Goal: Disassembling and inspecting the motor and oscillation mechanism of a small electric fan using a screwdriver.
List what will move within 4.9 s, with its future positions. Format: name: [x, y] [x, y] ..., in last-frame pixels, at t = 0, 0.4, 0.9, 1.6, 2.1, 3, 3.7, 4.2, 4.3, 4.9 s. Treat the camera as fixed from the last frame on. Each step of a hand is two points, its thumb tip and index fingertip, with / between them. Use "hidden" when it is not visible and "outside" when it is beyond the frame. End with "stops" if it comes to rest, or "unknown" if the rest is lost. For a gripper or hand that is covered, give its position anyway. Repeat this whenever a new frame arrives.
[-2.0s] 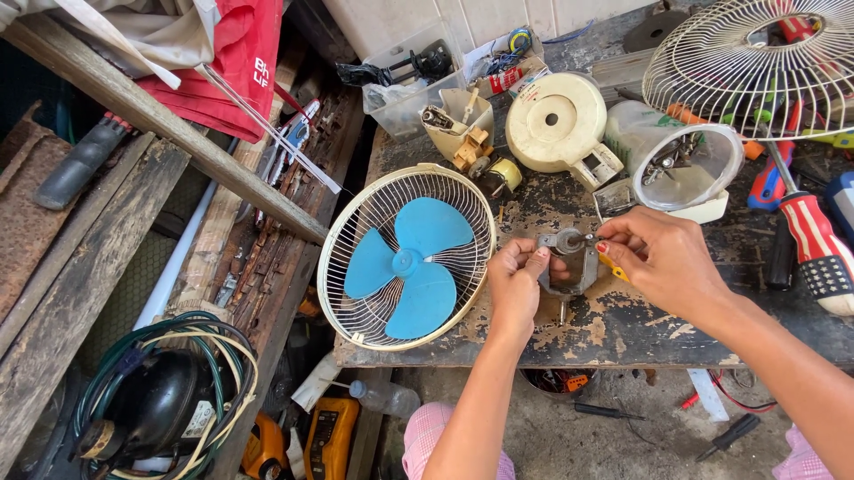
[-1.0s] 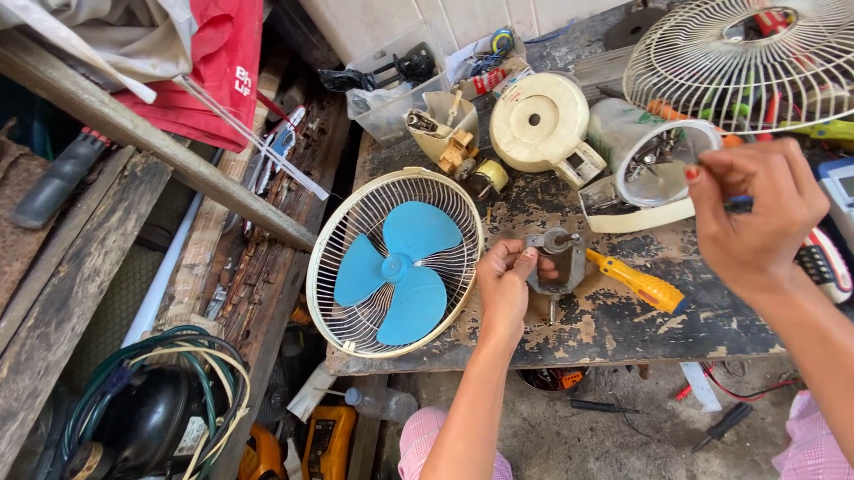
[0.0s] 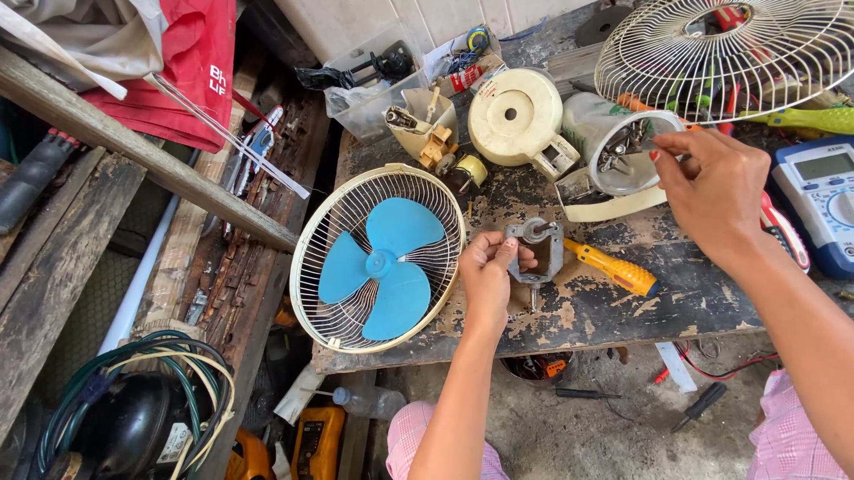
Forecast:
gray metal motor bracket with rotor and shaft: [535, 251] [535, 250] [534, 250] [550, 253] [555, 249] [553, 248] [547, 241] stops
clear plastic cup of screws: [621, 144] [618, 144] [621, 144] [620, 126] [598, 90] [593, 87] [623, 50] [558, 1] outside [531, 12]
left hand: [512, 242]/[516, 240] [513, 242]/[519, 238] [512, 242]/[517, 238] [531, 248]/[533, 240] [540, 244]/[542, 236] [539, 250]/[536, 235] [525, 242]/[514, 222] [533, 237]/[522, 222] [534, 237]/[525, 222] [528, 237]/[520, 229]
right hand: [665, 158]/[663, 137] [653, 152]/[643, 126] [680, 120]/[675, 106] [676, 101]/[669, 79] [634, 38]/[639, 41] [631, 46]/[649, 43] [672, 2]/outside unknown

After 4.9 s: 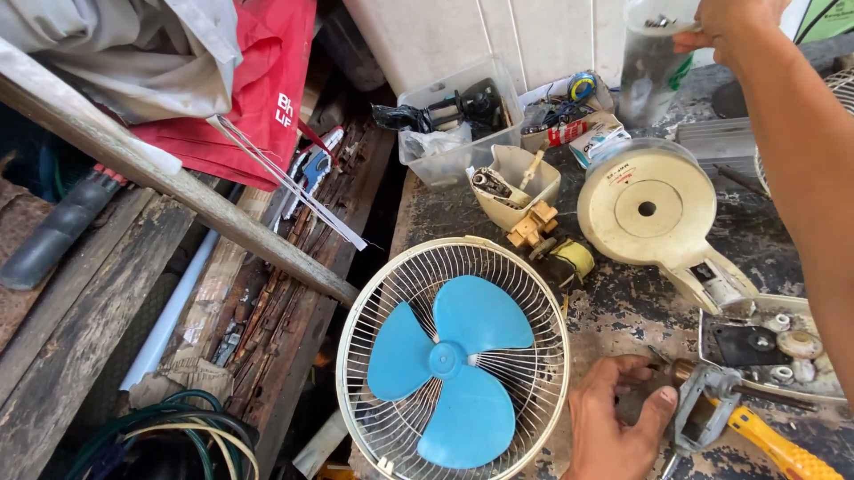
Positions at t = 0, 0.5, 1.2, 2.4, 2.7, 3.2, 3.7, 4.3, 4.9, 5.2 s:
gray metal motor bracket with rotor and shaft: [703, 405] [701, 396] [708, 397] [669, 364] [673, 357] [686, 360] [670, 360] [685, 366] [694, 374] [691, 379]
yellow-handled screwdriver: [767, 441] [767, 441] [767, 441] outside outside [820, 361] [829, 364] [824, 371] [829, 371] [838, 378]
clear plastic cup of screws: [657, 64] [639, 64] [676, 126] stops
left hand: [666, 395]/[646, 370] [669, 387]/[652, 364] [710, 426]/[674, 377] [654, 390]/[651, 372] [653, 383]/[656, 373] [676, 399]/[673, 382] [674, 406]/[664, 357] [676, 405]/[672, 363] [689, 415]/[680, 368] [695, 420]/[677, 368]
right hand: [710, 2]/[715, 12] [684, 3]/[691, 29] outside outside outside outside outside outside outside outside

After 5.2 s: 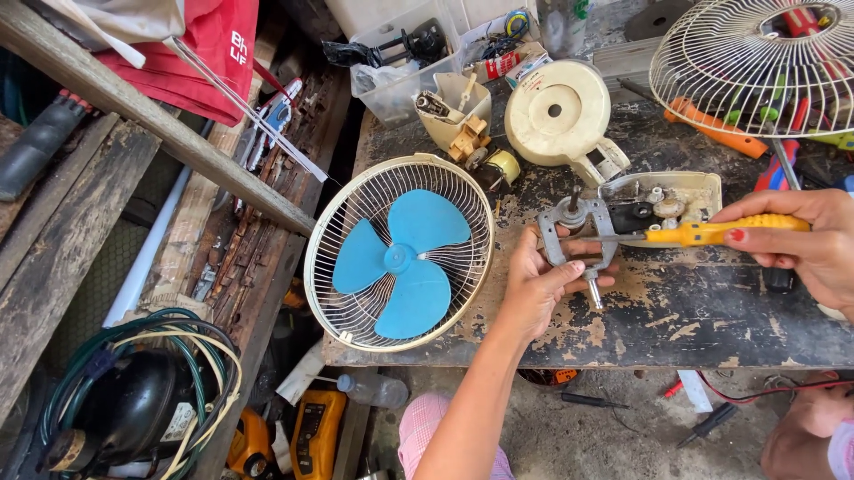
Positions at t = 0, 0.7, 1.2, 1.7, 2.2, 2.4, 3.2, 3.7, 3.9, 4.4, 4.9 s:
gray metal motor bracket with rotor and shaft: [578, 235] [567, 238] [568, 239] [566, 240] [566, 240] [566, 242] [568, 242] [566, 242] [567, 242] [569, 243] [555, 256]
yellow-handled screwdriver: [693, 235] [690, 235] [697, 232] [712, 226] [703, 235] [699, 233] [706, 236] [691, 238] [693, 235] [701, 236] [683, 231]
left hand: [579, 264]/[569, 229] [570, 269]/[553, 203] [564, 273]/[553, 197] [561, 273]/[552, 199] [560, 270]/[553, 199] [559, 269]/[553, 199] [558, 270]/[553, 199] [559, 269]/[553, 198] [560, 268]/[553, 198] [561, 265]/[556, 199] [546, 263]/[561, 223]
right hand: [733, 242]/[720, 223] [735, 232]/[721, 222] [742, 228]/[732, 214] [753, 215]/[736, 209] [741, 222]/[729, 217] [736, 222]/[728, 217] [744, 221]/[737, 215] [741, 223]/[735, 216] [745, 218]/[739, 214] [744, 221]/[744, 215] [731, 232]/[722, 214]

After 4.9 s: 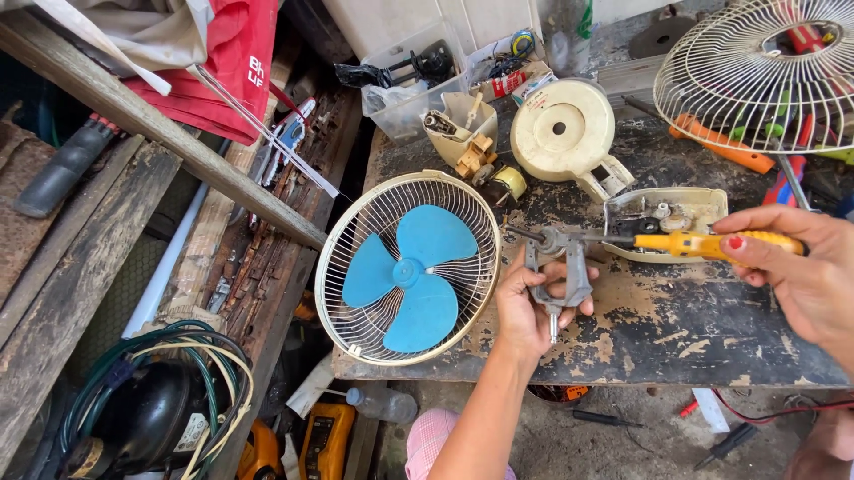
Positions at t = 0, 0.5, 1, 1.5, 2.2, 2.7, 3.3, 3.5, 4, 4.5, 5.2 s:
gray metal motor bracket with rotor and shaft: [558, 268] [550, 273] [537, 277] [532, 278] [588, 295] [589, 282] [543, 267] [543, 267] [567, 275] [562, 264] [559, 259]
yellow-handled screwdriver: [686, 244] [627, 287] [633, 287] [640, 284] [678, 231] [660, 231] [609, 287] [608, 286] [641, 277] [721, 249] [623, 290]
left hand: [549, 275]/[564, 235] [504, 258]/[559, 263] [490, 266]/[561, 273] [489, 264]/[549, 250] [561, 285]/[632, 289] [575, 259]/[614, 271] [506, 245]/[565, 267] [505, 245]/[562, 256] [538, 247]/[583, 283] [595, 270]/[530, 243] [591, 268]/[553, 243]
right hand: [735, 245]/[725, 227] [645, 315]/[648, 278] [644, 313]/[650, 280] [654, 306]/[659, 275] [665, 269]/[697, 228] [668, 257]/[685, 225] [641, 306]/[639, 277] [640, 303]/[636, 279] [679, 292]/[667, 272] [749, 267]/[740, 238] [644, 296]/[647, 276]

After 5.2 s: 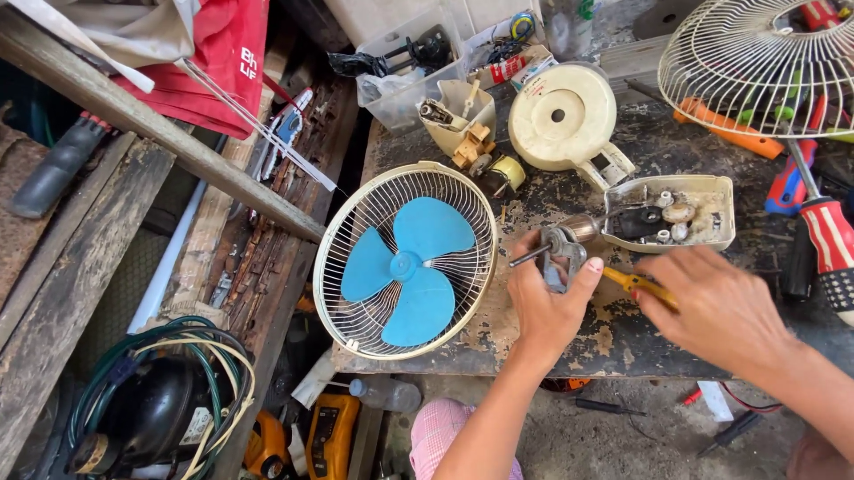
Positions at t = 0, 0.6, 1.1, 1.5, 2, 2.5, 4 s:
gray metal motor bracket with rotor and shaft: [563, 251] [601, 267] [606, 271] [610, 274] [613, 276] [609, 272] [599, 264]
yellow-handled screwdriver: [630, 283] [674, 300] stops
left hand: [596, 261]/[556, 234] [589, 279]/[605, 249] [626, 305]/[615, 249] [619, 304]/[617, 252] [627, 303]/[619, 256] [616, 295]/[610, 251] [603, 275]/[601, 247]
right hand: [652, 287]/[655, 267] [650, 279]/[649, 236] [642, 262]/[622, 280] [645, 263]/[622, 248] [655, 267]/[660, 208] [650, 266]/[638, 228] [635, 282]/[638, 227]

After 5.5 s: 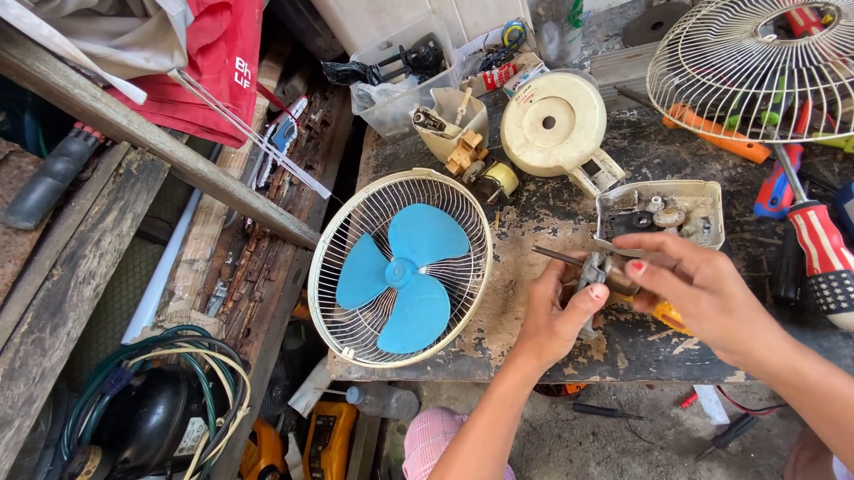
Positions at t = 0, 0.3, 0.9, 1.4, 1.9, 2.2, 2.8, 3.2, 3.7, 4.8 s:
right hand: [632, 279]/[617, 244] [624, 308]/[617, 240] [637, 272]/[617, 249] [637, 254]/[611, 251] [631, 270]/[619, 248] [618, 298]/[613, 253] [618, 297]/[623, 255] [629, 290]/[619, 261] [628, 297]/[623, 254] [636, 283]/[627, 248]

